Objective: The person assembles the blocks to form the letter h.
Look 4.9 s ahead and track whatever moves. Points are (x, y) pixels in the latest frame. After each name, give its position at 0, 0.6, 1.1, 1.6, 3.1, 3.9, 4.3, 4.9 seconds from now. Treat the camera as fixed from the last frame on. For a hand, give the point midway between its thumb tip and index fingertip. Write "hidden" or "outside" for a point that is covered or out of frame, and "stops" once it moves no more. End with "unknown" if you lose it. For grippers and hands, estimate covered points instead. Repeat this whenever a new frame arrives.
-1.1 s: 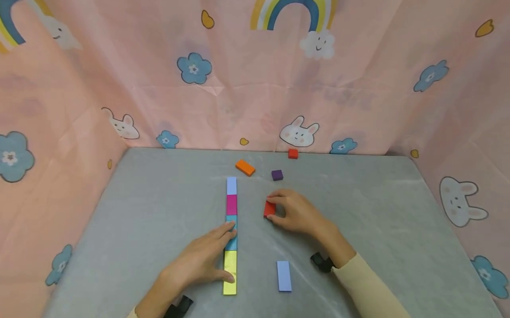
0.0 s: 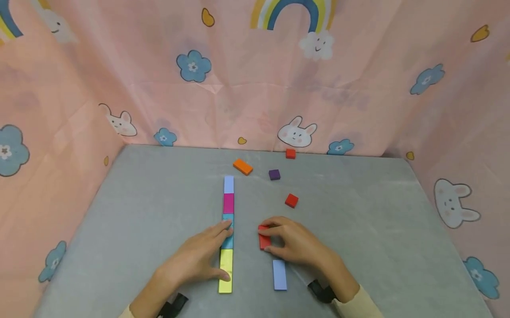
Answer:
red rectangular block: (265, 238) (272, 240) (275, 242) (278, 245) stops
right hand: (268, 240) (275, 242) (280, 244) (282, 245) (282, 253) (292, 229) (292, 208) (299, 199)

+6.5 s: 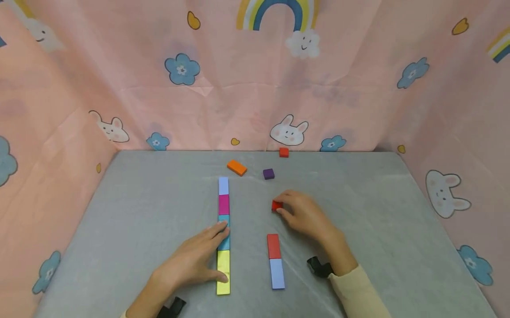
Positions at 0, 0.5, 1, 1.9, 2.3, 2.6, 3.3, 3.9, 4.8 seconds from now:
small red square block: (277, 206) (271, 221) (270, 227) stops
right hand: (282, 206) (277, 221) (276, 226) (276, 228) (276, 229) (276, 229) (276, 227) (277, 228) (275, 251)

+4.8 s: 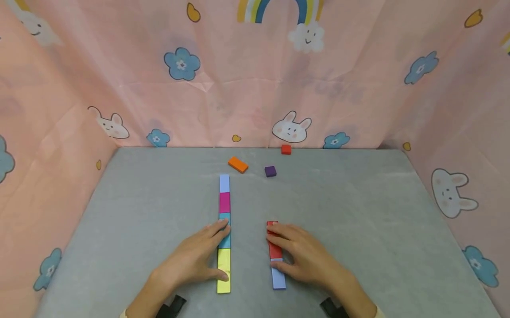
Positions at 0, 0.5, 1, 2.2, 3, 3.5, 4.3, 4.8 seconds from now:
left hand: (237, 250) (236, 250) (235, 250) (235, 250) (242, 202) (249, 182) (250, 168) (253, 169)

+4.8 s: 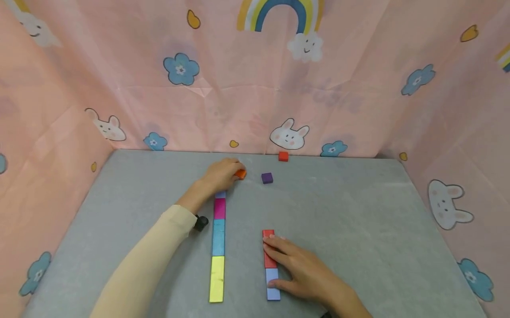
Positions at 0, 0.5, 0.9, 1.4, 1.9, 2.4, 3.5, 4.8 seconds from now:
orange rectangular block: (239, 173) (242, 173) (242, 191) (243, 209) (240, 216) (237, 220) stops
left hand: (250, 174) (254, 174) (255, 191) (256, 209) (254, 216) (252, 220) (252, 220) (255, 210)

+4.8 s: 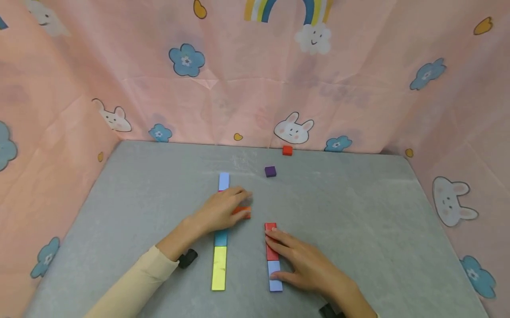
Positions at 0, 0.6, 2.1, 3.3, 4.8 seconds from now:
small purple square block: (270, 171) (270, 171) (269, 180) (259, 210) (257, 213)
left hand: (259, 203) (272, 180) (279, 181) (270, 210) (266, 213)

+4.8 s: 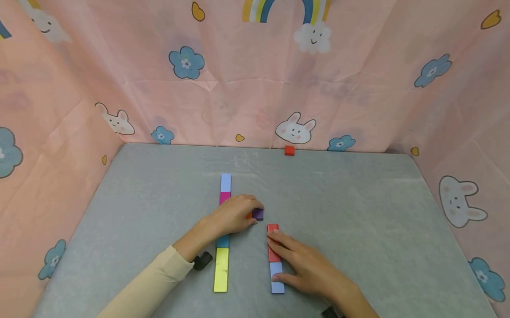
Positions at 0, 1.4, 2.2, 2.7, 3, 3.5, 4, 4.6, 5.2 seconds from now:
small red square block: (289, 150) (289, 150) (289, 150) (293, 153) (292, 157) (291, 162) (287, 168) (279, 191) (281, 204)
left hand: (268, 215) (281, 182) (293, 162) (301, 158) (301, 158) (298, 164) (294, 169) (287, 192) (288, 204)

